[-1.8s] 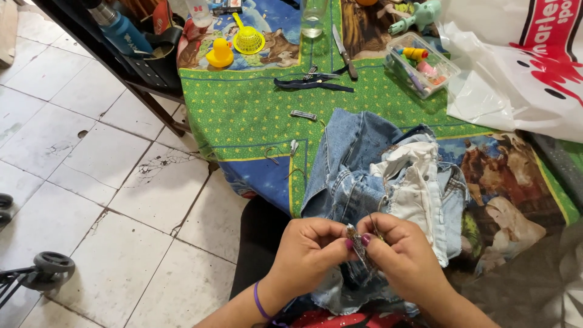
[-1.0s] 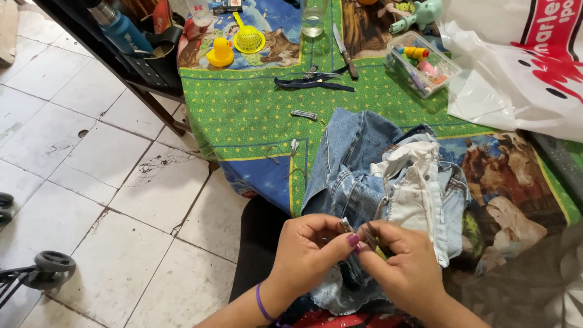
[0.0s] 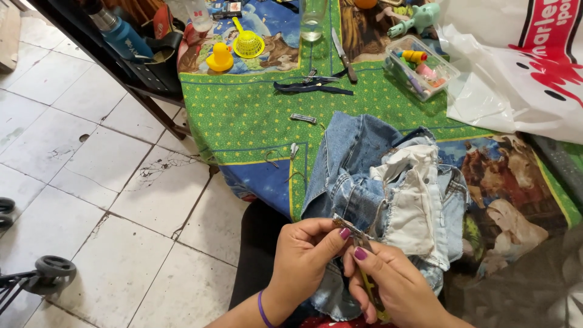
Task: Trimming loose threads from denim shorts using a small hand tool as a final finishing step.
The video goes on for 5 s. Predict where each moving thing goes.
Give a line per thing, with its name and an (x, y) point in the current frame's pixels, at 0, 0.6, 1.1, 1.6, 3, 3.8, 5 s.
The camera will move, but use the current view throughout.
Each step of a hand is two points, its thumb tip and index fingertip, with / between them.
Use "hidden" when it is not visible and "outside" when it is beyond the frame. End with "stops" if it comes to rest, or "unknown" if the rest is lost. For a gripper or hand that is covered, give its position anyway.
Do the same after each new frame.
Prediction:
yellow-handled thread snips: (365, 266) (378, 263) (369, 265) (387, 253) (369, 265) (376, 264) (401, 248)
left hand: (350, 229)/(353, 249) (347, 229)/(348, 238) (347, 227)/(348, 243) (344, 228)/(349, 232) stops
right hand: (357, 247)/(346, 272) (366, 242)/(357, 268) (357, 245)/(351, 272) (377, 234)/(368, 260) (358, 248)/(354, 276) (362, 248)/(360, 279) (376, 244)/(376, 251)

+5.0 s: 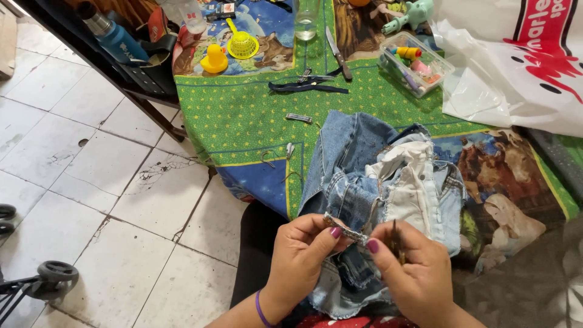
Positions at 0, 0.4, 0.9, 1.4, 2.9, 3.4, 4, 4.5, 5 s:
yellow-handled thread snips: (396, 246) (377, 257) (381, 255) (433, 232) (380, 251) (374, 253) (368, 255) stops
left hand: (339, 229)/(344, 229) (350, 239)/(352, 239) (352, 240)/(352, 240) (336, 227)/(338, 227) (349, 245)/(352, 228) (343, 250)/(352, 229) (340, 250)/(355, 232) stops
right hand: (372, 243)/(372, 250) (360, 246)/(358, 235) (368, 241)/(366, 239) (412, 224)/(404, 221) (370, 248)/(370, 274) (362, 256)/(371, 286) (359, 257)/(369, 288) (358, 262)/(377, 286) (360, 263)/(381, 284)

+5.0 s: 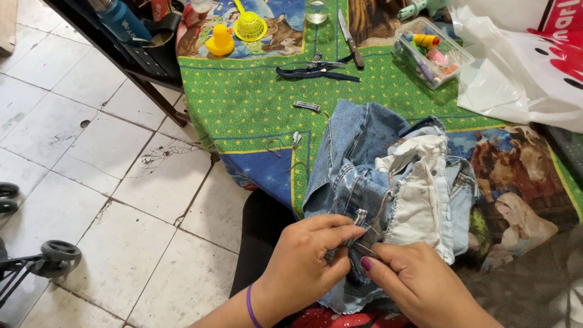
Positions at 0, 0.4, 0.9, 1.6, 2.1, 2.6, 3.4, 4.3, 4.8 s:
right hand: (364, 260)/(385, 282) (362, 257)/(380, 281) (370, 250)/(367, 278) (370, 252)/(379, 282) (367, 252)/(377, 283) (368, 256)/(378, 282) (371, 238)/(381, 280) stops

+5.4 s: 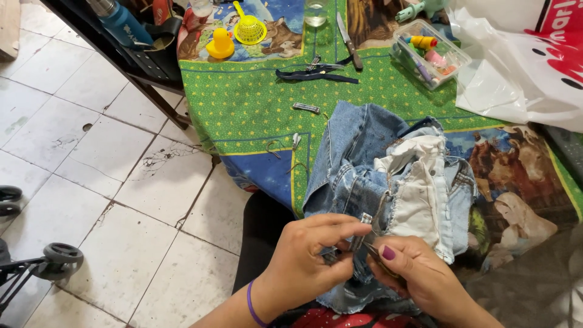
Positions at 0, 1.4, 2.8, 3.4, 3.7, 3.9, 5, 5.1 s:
yellow-handled thread snips: (383, 261) (382, 256) (398, 253) (391, 237) (402, 247) (397, 249) (400, 241) (388, 241)
left hand: (351, 255)/(370, 232) (344, 250)/(367, 227) (345, 253)/(370, 228) (345, 250)/(358, 220) stops
right hand: (381, 242)/(382, 281) (378, 238)/(379, 279) (402, 228)/(387, 265) (377, 238)/(383, 259) (368, 243)/(368, 238) (372, 241)/(367, 235) (387, 243)/(379, 244) (385, 245)/(375, 261)

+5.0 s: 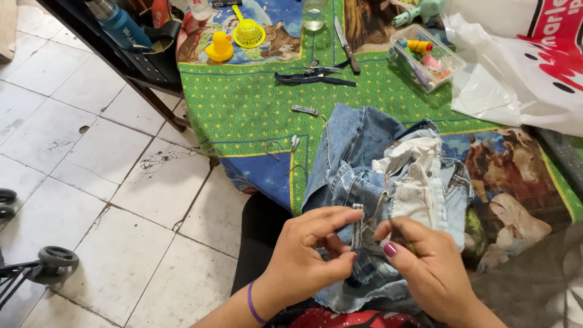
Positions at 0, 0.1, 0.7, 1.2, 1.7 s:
yellow-handled thread snips: (400, 241) (387, 241) (377, 250) stops
right hand: (387, 243)/(379, 244) (385, 244)/(375, 260) (371, 256)/(388, 282) (373, 259)/(384, 285) (370, 261)/(381, 284)

